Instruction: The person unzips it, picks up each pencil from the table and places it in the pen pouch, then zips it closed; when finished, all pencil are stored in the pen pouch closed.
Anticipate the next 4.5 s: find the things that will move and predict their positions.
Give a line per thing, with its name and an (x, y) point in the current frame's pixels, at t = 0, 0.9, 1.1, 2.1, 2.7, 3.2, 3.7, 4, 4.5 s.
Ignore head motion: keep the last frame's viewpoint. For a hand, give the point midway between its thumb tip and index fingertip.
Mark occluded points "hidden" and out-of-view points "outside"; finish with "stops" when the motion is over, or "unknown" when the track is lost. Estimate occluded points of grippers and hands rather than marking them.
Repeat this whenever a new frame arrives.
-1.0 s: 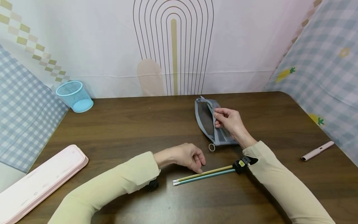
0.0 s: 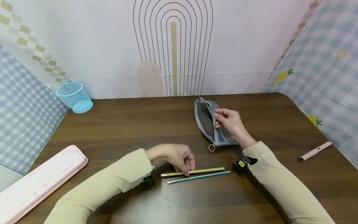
yellow pencil: (193, 172) (200, 122) (205, 123) hidden hidden hidden hidden hidden hidden
teal pencil: (199, 177) (199, 177) (199, 177) (199, 177) (199, 177) (199, 177) (192, 173) (185, 145) (198, 126)
left hand: (190, 173) (202, 121) (207, 120) (208, 122) (203, 169) (198, 176) (191, 172) (187, 147) (200, 123)

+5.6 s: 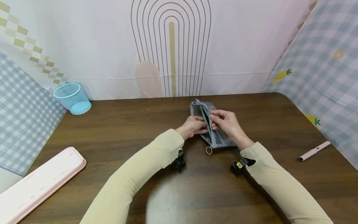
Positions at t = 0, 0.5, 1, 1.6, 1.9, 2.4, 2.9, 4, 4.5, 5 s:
gray mesh zipper pen pouch: (211, 124) (211, 125) (209, 128) (207, 130) (205, 127) (197, 122) (195, 122) (190, 122) stops
left hand: (208, 122) (204, 121) (184, 107) (186, 117) (181, 117) (172, 118) (171, 118) (219, 138) (221, 139) (216, 134)
right hand: (211, 114) (211, 114) (211, 121) (211, 127) (224, 123) (227, 126) (224, 123) (220, 127) stops

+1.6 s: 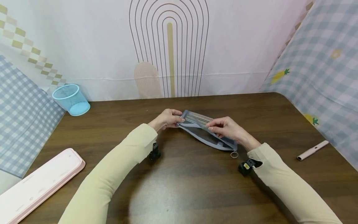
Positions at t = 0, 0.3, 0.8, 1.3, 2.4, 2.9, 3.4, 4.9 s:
gray mesh zipper pen pouch: (206, 130) (204, 127) (195, 122) (194, 122) (189, 122) (189, 122) (189, 122) (197, 122)
left hand: (185, 118) (180, 117) (171, 118) (169, 119) (218, 138) (220, 139) (215, 135) (163, 134)
right hand: (210, 128) (223, 123) (225, 126) (222, 124) (218, 127) (218, 128) (218, 127) (225, 124)

